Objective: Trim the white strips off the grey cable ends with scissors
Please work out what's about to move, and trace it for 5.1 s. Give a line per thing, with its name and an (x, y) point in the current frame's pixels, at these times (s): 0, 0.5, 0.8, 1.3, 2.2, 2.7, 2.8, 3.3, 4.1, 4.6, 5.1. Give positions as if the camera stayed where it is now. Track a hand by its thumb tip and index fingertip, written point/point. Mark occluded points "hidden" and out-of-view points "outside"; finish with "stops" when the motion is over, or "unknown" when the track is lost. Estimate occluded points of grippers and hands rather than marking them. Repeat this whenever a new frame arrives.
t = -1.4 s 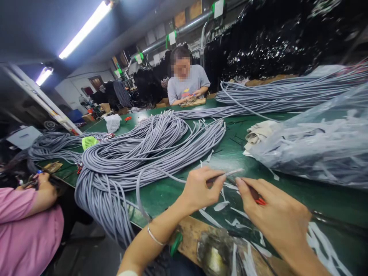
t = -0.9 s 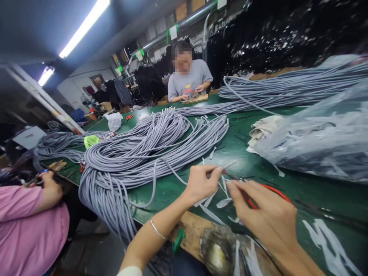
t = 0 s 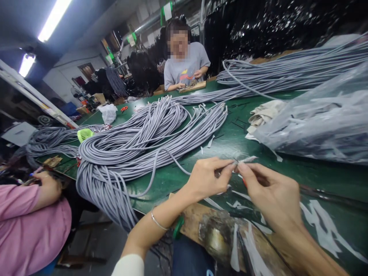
grey cable: (180, 166) (179, 172) (180, 170) (178, 162) (177, 163) (179, 162) (179, 163) (183, 164) (188, 165) (187, 163) (185, 162)
thin dark metal pick: (258, 177) (250, 174) (257, 170) (257, 172) (258, 175) (250, 172) (251, 171) (255, 175) (259, 163) (267, 173) (270, 173)
left hand: (232, 165)/(237, 167) (232, 166)/(232, 168) (233, 167)/(234, 166) (223, 157)/(229, 158) (224, 160)/(229, 161) (223, 158)/(231, 164) (224, 160)/(231, 163) (232, 168)/(238, 168) (252, 171)/(233, 185) (244, 162)/(235, 173) (232, 156)/(219, 164)
right hand: (233, 161)/(234, 172) (236, 161)/(232, 170) (240, 158)/(237, 168) (245, 158)/(241, 160) (238, 165)/(231, 166) (240, 161)/(237, 165) (240, 160)/(238, 163) (245, 164)/(237, 170) (241, 159)/(238, 166) (244, 159)/(239, 166) (237, 156)/(237, 162)

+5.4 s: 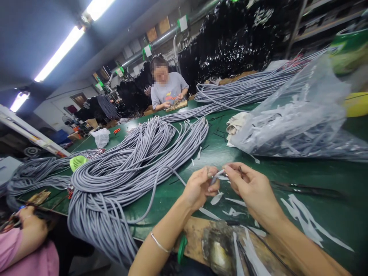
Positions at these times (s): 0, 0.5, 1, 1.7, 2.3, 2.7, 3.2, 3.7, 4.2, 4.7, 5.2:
grey cable: (179, 176) (180, 175) (179, 167) (182, 167) (186, 171) (185, 170) (186, 169) (189, 170) (189, 169) (187, 165) (190, 165)
thin dark metal pick: (246, 178) (248, 178) (233, 186) (233, 188) (234, 189) (233, 186) (238, 184) (242, 182) hidden hidden hidden
left hand: (213, 168)/(209, 175) (217, 178)/(224, 172) (209, 167)/(218, 172) (208, 166)/(221, 174) (224, 169)/(234, 177) (213, 169)/(223, 167) (213, 170)/(231, 171) (224, 171)/(230, 167) (209, 175)/(220, 171) (201, 170)/(210, 177) (211, 173)/(212, 189)
right hand: (222, 164)/(224, 170) (225, 167)/(230, 178) (218, 175)/(214, 184) (215, 177)/(218, 194) (222, 176)/(218, 188) (217, 173)/(212, 180) (216, 175)/(208, 173) (226, 170)/(220, 176) (220, 176)/(211, 180) (208, 182)/(195, 183) (209, 169)/(216, 177)

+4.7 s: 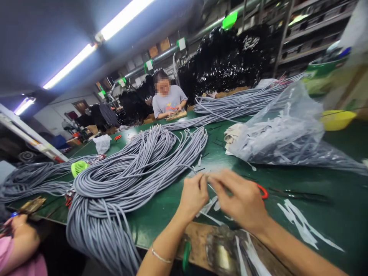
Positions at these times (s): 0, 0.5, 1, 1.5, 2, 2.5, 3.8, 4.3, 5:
red-handled scissors: (260, 189) (260, 189) (260, 189) (260, 189) (260, 189) (260, 189) (260, 189) (260, 189) (235, 186)
grey cable: (190, 169) (193, 168) (196, 168) (196, 167) (197, 167) (197, 174) (196, 168) (196, 163) (193, 163)
thin dark metal pick: hidden hidden (240, 179) (233, 188) (234, 188) hidden hidden hidden hidden
left hand: (202, 175)/(211, 181) (213, 176)/(213, 192) (210, 173)/(212, 188) (211, 176)/(215, 188) (211, 177)/(215, 189) (223, 187)/(225, 200) (217, 184)/(226, 190) (211, 172)/(211, 186) (213, 174)/(210, 166)
right hand: (211, 183)/(199, 185) (211, 171)/(217, 180) (221, 169)/(216, 177) (221, 177)/(215, 185) (222, 176)/(218, 189) (252, 157)/(244, 172) (225, 186)/(223, 194) (217, 181)/(229, 195) (231, 192)/(228, 196)

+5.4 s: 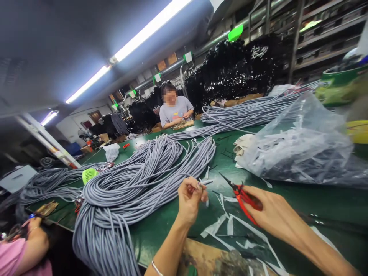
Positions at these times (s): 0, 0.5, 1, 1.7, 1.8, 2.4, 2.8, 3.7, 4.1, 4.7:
red-handled scissors: (241, 196) (232, 209) (254, 203) (252, 202) (253, 202) (249, 198) (232, 206) hidden hidden (258, 207)
grey cable: (185, 176) (191, 177) (200, 182) (199, 182) (200, 182) (200, 183) (192, 178) (191, 187) (187, 192) outside
left hand: (203, 187)/(197, 190) (211, 194)/(215, 210) (229, 200)/(230, 200) (222, 193)/(220, 196) (229, 197)/(224, 200) (227, 207)/(219, 207) (213, 199)/(211, 212) (236, 214)/(224, 200) (222, 213)/(224, 214) outside
right hand: (236, 197)/(238, 203) (216, 203)/(231, 215) (230, 197)/(235, 200) (226, 198)/(234, 199) (226, 199)/(236, 200) (227, 196)/(235, 200) (224, 205)/(230, 211) unknown

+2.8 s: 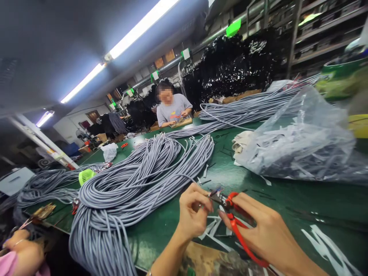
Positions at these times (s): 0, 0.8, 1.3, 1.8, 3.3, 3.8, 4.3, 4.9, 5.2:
red-handled scissors: (231, 211) hidden hidden (259, 207) (302, 242) stops
grey cable: (190, 179) (189, 188) (185, 192) outside hidden hidden hidden hidden hidden
grey cable: hidden hidden hidden hidden (161, 196) (158, 200) (155, 208) (223, 239) (227, 243)
thin dark metal pick: hidden hidden hidden hidden (232, 203) (242, 208) (247, 208) (250, 209) (272, 205)
left hand: (212, 201)/(210, 213) (236, 217)/(223, 201) (222, 214)/(223, 215) outside (162, 193)/(162, 198) unknown

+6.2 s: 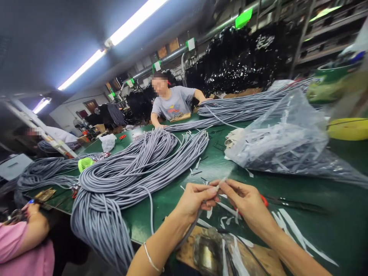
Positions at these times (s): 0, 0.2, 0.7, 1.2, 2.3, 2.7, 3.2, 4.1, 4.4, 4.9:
grey cable: (197, 216) (193, 213) (189, 217) (188, 218) (184, 219) (183, 221) (179, 229) (179, 232) (182, 227) (182, 226)
thin dark metal pick: (238, 191) (245, 187) (234, 180) (235, 185) (226, 194) (225, 194) (224, 197) (224, 197) (226, 190) (222, 190)
left hand: (224, 190)/(223, 198) (220, 184)/(222, 189) (222, 185)/(224, 190) (219, 184)/(219, 189) (212, 180)/(211, 183) (214, 184)/(213, 183) (210, 187)/(214, 187) (210, 188)/(216, 193) (204, 182)/(209, 192) (206, 182)/(211, 196)
right hand: (216, 183)/(215, 191) (220, 176)/(218, 179) (217, 175)/(219, 181) (218, 178)/(220, 184) (219, 184)/(219, 190) (218, 183)/(218, 188) (215, 189)/(214, 194) (213, 188)/(211, 195) (217, 182)/(217, 187) (215, 182)/(214, 188)

